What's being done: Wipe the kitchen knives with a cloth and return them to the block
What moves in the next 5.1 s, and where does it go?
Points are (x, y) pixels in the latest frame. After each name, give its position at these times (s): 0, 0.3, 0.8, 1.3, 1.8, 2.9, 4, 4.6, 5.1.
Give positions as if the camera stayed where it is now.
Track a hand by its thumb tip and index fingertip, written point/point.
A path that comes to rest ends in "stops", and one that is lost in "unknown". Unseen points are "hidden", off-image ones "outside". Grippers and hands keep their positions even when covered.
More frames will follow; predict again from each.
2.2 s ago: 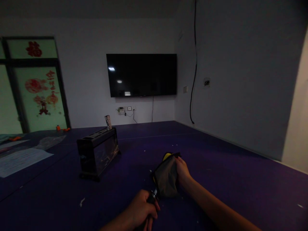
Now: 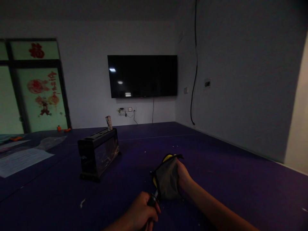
gray and yellow cloth: (167, 178) (166, 179) (165, 180) (166, 179) (165, 180) (164, 182) (164, 182) (161, 185) (161, 184)
right hand: (172, 159)/(169, 163) (171, 159)/(166, 164) (169, 160)/(165, 165) (171, 158)/(168, 162) (170, 159)/(166, 163) (168, 159)/(165, 164) (169, 159)/(165, 164) (164, 163)/(161, 168) (164, 162)/(162, 167)

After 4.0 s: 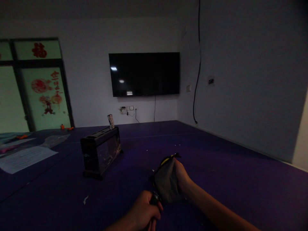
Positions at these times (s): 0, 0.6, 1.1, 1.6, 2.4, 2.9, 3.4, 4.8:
gray and yellow cloth: (167, 180) (163, 183) (163, 183) (163, 181) (162, 183) (162, 184) hidden (161, 185)
left hand: (158, 217)/(162, 208) (157, 217)/(161, 206) (158, 215)/(162, 206) (158, 213)/(161, 204) (158, 211)/(160, 204) (157, 213)/(160, 204) (157, 212)/(159, 203) (158, 210)/(159, 205)
right hand: (171, 158)/(167, 163) (166, 161)/(164, 167) (167, 161)/(164, 166) (167, 158)/(164, 161) (165, 162)/(162, 165) (166, 161)/(162, 166) unknown

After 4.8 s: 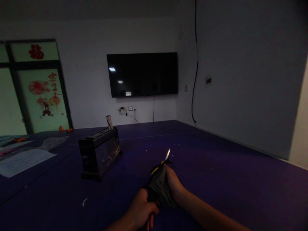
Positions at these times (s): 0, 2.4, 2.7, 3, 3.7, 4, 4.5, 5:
gray and yellow cloth: (160, 185) (158, 186) (158, 186) (159, 186) (155, 191) (155, 192) (156, 192) hidden
left hand: (157, 211)/(158, 205) (156, 209)/(157, 202) (157, 208)/(157, 202) (156, 210)/(158, 198) (154, 208)/(156, 195) (155, 209)/(157, 197) stops
right hand: (162, 165)/(157, 169) (157, 168)/(155, 175) (159, 167)/(156, 174) (160, 165)/(157, 173) (150, 178)/(150, 185) (150, 182)/(148, 183) (150, 179)/(149, 183) unknown

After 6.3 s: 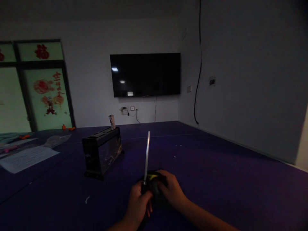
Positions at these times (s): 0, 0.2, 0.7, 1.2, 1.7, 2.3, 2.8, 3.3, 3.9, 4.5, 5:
left hand: (152, 190)/(153, 190) (151, 191)/(153, 190) (154, 188)/(155, 190) (153, 193)/(154, 193) (152, 195)/(155, 193) (154, 194)/(155, 196) (153, 191)/(155, 192) (153, 194)/(155, 194) (154, 197)/(155, 199) (152, 201)/(154, 194) (153, 197)/(155, 191)
right hand: (158, 182)/(153, 175) (157, 189)/(148, 178) (155, 190)/(146, 176) (156, 195)/(147, 184) (160, 196)/(147, 182) (157, 193)/(148, 183) (154, 199)/(148, 187) (160, 195)/(149, 186) (160, 194)/(149, 185) (160, 194)/(147, 186) (162, 192)/(149, 183)

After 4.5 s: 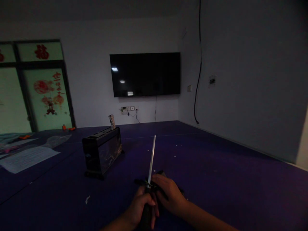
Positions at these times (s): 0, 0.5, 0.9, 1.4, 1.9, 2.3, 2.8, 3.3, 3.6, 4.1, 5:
left hand: (152, 201)/(154, 193) (153, 196)/(155, 191) (151, 198)/(155, 195) (157, 198)/(152, 208) (157, 204)/(152, 211) (154, 199)/(150, 209) (155, 200)/(152, 206) (156, 201)/(151, 210) (158, 195)/(155, 206) (156, 192)/(155, 205) (157, 193)/(157, 202)

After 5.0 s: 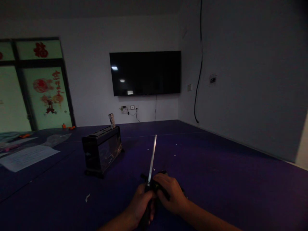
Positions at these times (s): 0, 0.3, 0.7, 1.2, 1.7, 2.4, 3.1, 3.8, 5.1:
black-handled sharpening steel: (149, 181) (150, 181) (149, 181) (150, 182) (118, 122) (61, 117) (70, 117) (83, 108) (104, 120)
left hand: (157, 192)/(156, 201) (156, 193)/(157, 198) (155, 194)/(156, 201) (157, 193)/(157, 198) (118, 136)/(113, 142) (49, 117)/(50, 118) (58, 116)/(60, 116) (77, 105)/(79, 107) (106, 124)/(107, 129)
right hand: (160, 193)/(151, 184) (161, 194)/(152, 184) (161, 194)/(152, 184) (159, 193)/(151, 185) (161, 194)/(153, 188) (162, 195)/(154, 188) (163, 196)/(153, 188) (162, 196)/(154, 189) (161, 198)/(154, 191)

